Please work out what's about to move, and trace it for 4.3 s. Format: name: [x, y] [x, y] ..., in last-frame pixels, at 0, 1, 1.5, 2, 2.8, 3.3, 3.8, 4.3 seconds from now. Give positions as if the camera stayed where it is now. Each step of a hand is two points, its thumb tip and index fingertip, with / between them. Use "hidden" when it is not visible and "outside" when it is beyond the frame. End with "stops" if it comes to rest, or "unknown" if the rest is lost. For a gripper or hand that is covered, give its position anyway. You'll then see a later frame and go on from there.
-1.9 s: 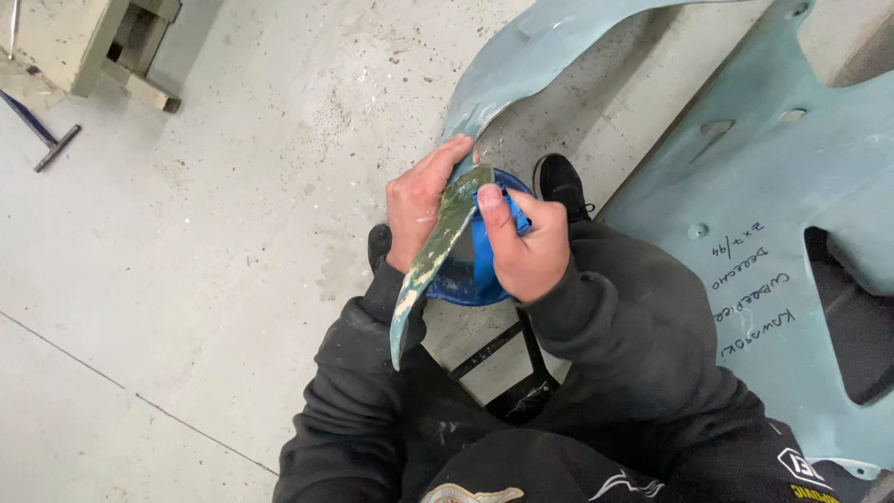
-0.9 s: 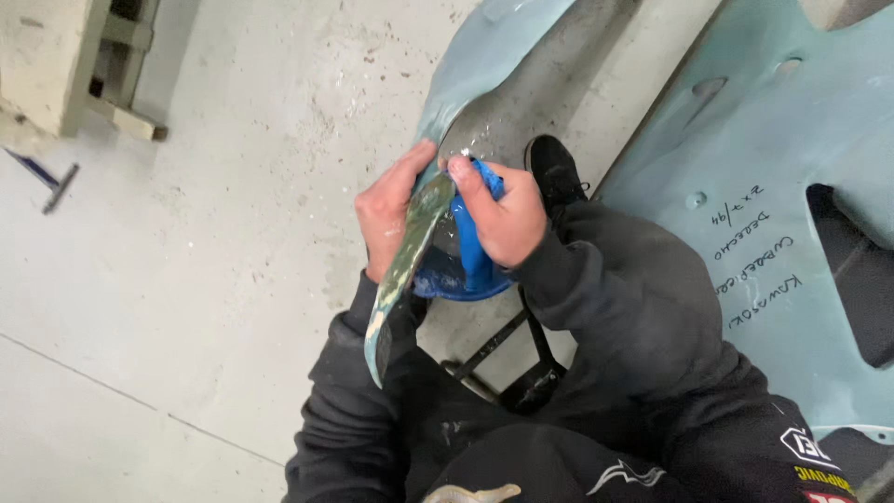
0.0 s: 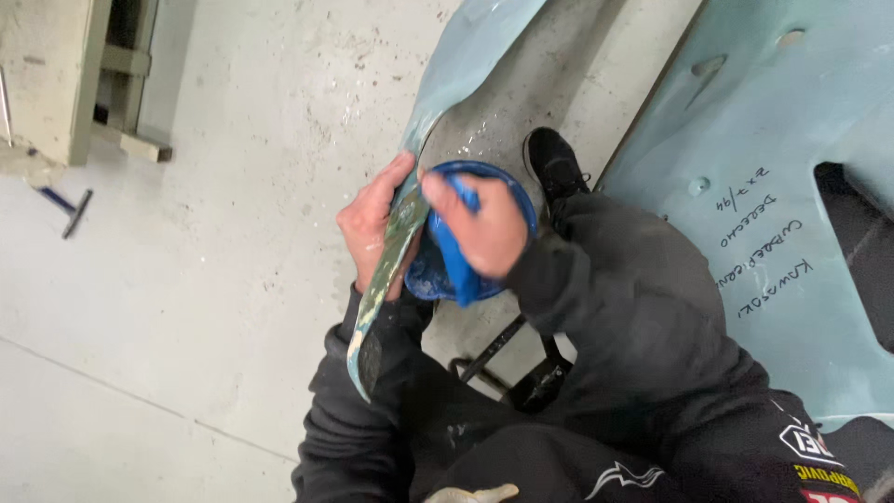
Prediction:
blue and black sandpaper sheet: [453, 226] [446, 236] [446, 239] [444, 240] [445, 245] [448, 247] [448, 243] [451, 225]
right hand: [422, 178]/[449, 226] [427, 188]/[452, 245] [423, 192]/[451, 243] [427, 188]/[455, 249] [425, 194]/[444, 252] [427, 196]/[446, 253] [431, 193]/[441, 247] [429, 167]/[442, 225]

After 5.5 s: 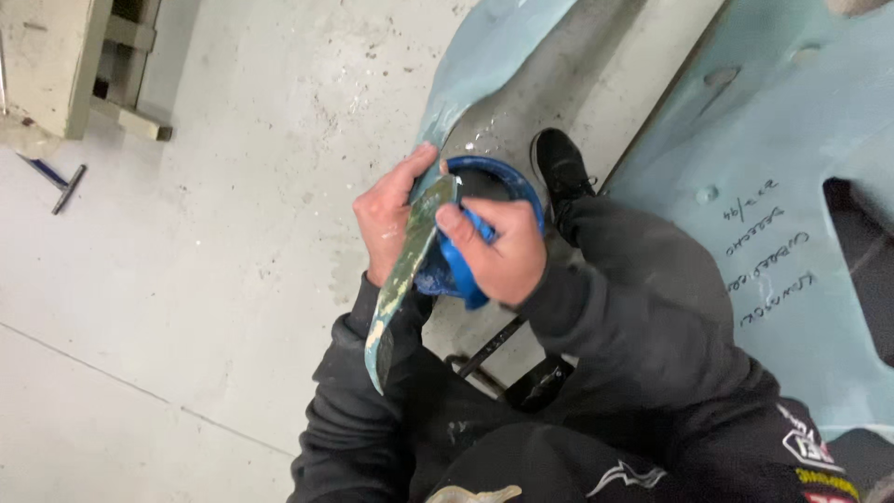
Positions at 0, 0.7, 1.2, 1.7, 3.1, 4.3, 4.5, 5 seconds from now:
pale blue fairing panel with green patched tip: [447, 101] [449, 102] [456, 106] [461, 106] [455, 164] stops
blue and black sandpaper sheet: [464, 249] [476, 215] [481, 208] [480, 217] [528, 226] [530, 241] [526, 248] [533, 227]
left hand: [456, 188]/[430, 156] [452, 175]/[436, 155] [456, 177]/[444, 159] [462, 182]/[442, 160] [471, 213]/[474, 195] [455, 207]/[471, 193] stops
right hand: [443, 205]/[467, 250] [466, 157]/[462, 214] [457, 157]/[476, 214] [461, 165]/[480, 217] [514, 260]/[526, 240] [504, 266]/[509, 259] [499, 278]/[497, 260] [504, 243]/[535, 246]

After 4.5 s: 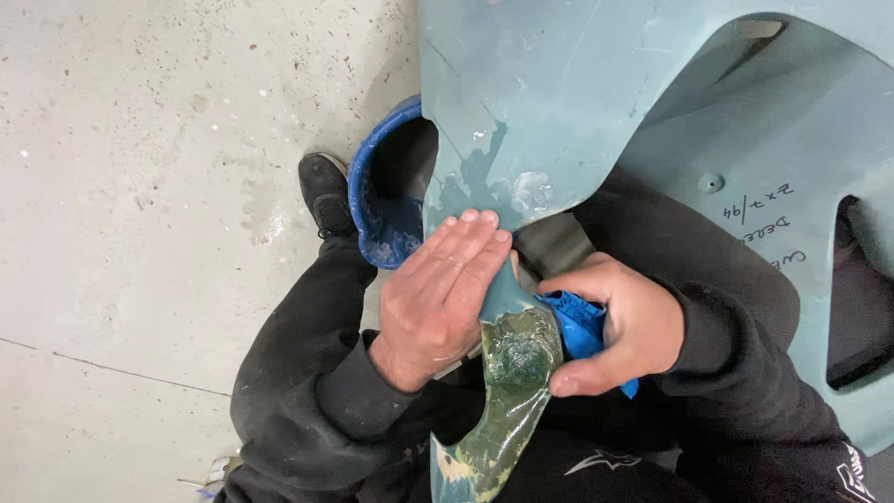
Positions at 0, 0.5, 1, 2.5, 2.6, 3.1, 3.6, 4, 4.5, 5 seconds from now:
pale blue fairing panel with green patched tip: [489, 170] [490, 171] [491, 173] [503, 172] [504, 172] [504, 180] [503, 187] [505, 183] [517, 179] [527, 182]
blue and black sandpaper sheet: [578, 324] [572, 268] [569, 275] [581, 293] [580, 292] [583, 332] [592, 327] [617, 351] [635, 343] [593, 367]
left hand: [484, 260]/[512, 236] [479, 264]/[510, 237] [482, 264]/[511, 237] [526, 255]/[531, 245] [527, 255]/[533, 246] [532, 283]/[547, 267] [536, 288]/[543, 276] [533, 280]/[541, 273] [547, 288]/[547, 274] [555, 287]/[554, 272]
right hand: [541, 372]/[527, 323] [528, 283]/[570, 294] [531, 291]/[552, 298] [562, 282]/[551, 307] [563, 283]/[552, 311] [575, 313]/[563, 327] [576, 312]/[571, 314] [621, 367]/[563, 344] [627, 335]/[568, 327] [570, 343]/[555, 350]

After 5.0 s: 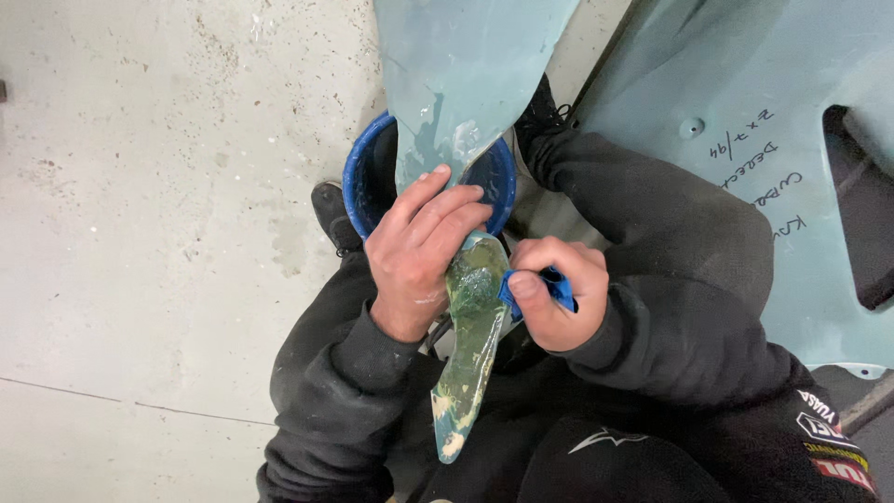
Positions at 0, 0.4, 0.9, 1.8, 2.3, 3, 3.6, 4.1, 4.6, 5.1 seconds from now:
pale blue fairing panel with green patched tip: [441, 131] [434, 131] [447, 114] [452, 102] [452, 101] [454, 95] [450, 90] stops
blue and black sandpaper sheet: [542, 286] [530, 298] [554, 285] [563, 282] [565, 276] [554, 293] [556, 273] [560, 263] [559, 260] [553, 270]
left hand: [487, 218]/[488, 207] [477, 218]/[477, 207] [495, 196]/[500, 186] [497, 185]/[504, 178] [496, 184]/[507, 180] [508, 185]/[506, 176] [501, 180]/[499, 171] [500, 180]/[501, 172] [498, 177]/[499, 169] [493, 175]/[499, 169]
right hand: [512, 265]/[510, 281] [506, 273]/[501, 283] [532, 264]/[531, 275] [528, 252]/[531, 254] [538, 248]/[543, 261] [528, 268]/[530, 280] [532, 258]/[522, 253] [540, 238]/[528, 234] [537, 227]/[528, 223] [534, 240]/[527, 253]

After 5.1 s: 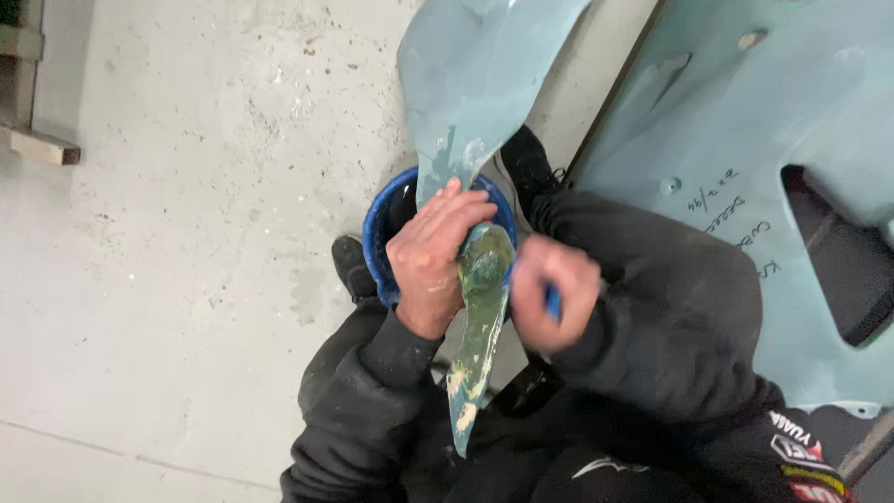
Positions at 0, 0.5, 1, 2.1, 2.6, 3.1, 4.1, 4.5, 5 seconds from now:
pale blue fairing panel with green patched tip: [454, 148] [452, 148] [454, 149] [452, 150] [452, 150] [449, 148] [459, 147] [460, 147] [458, 129]
blue and black sandpaper sheet: [542, 293] [536, 303] [537, 307] [544, 295] [550, 282] [542, 286] [557, 216] [557, 212] [548, 222]
left hand: [490, 215]/[494, 210] [490, 216]/[495, 211] [493, 218]/[495, 212] [493, 216]/[493, 211] [491, 218]/[495, 211] [497, 219]/[492, 206] [495, 216]/[493, 210] [498, 219]/[495, 212] [483, 198]/[479, 189]
right hand: [525, 267]/[520, 281] [513, 283]/[507, 286] [511, 281]/[502, 297] [517, 267]/[509, 278] [528, 249]/[514, 266] [521, 255]/[504, 266] [529, 227]/[526, 227] [520, 241]/[527, 219] [544, 233]/[533, 212]

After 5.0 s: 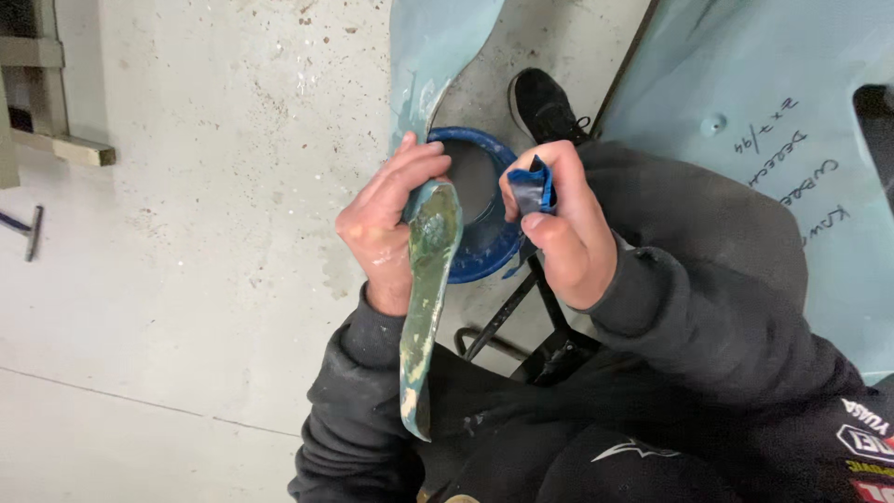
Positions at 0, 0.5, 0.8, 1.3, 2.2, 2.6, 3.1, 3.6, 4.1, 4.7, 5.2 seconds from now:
pale blue fairing panel with green patched tip: [416, 98] [420, 96] [420, 98] [421, 98] [427, 105] [425, 102] [425, 98] [424, 97] [425, 98] [426, 99] [437, 96]
blue and black sandpaper sheet: [532, 193] [509, 190] [498, 164] [530, 152] [501, 162] [475, 157] [504, 185] [486, 172] [526, 168] [502, 217] [519, 250]
left hand: [453, 173]/[449, 164] [455, 172]/[447, 163] [457, 168]/[448, 154] [467, 169]/[448, 151] [513, 213]/[469, 165] [478, 171]/[461, 170] [477, 163]/[465, 161] [473, 161]/[465, 164] [482, 165]/[469, 173] [470, 154]/[461, 180] [477, 156]/[477, 185]
right hand: [526, 207]/[517, 183] [521, 200]/[516, 161] [508, 170]/[518, 143] [493, 159]/[509, 171] [493, 165]/[521, 178] [491, 170]/[482, 155] [523, 164]/[522, 173] [496, 202]/[467, 201] [511, 159]/[544, 86] [479, 216]/[487, 238] [494, 235]/[515, 270]

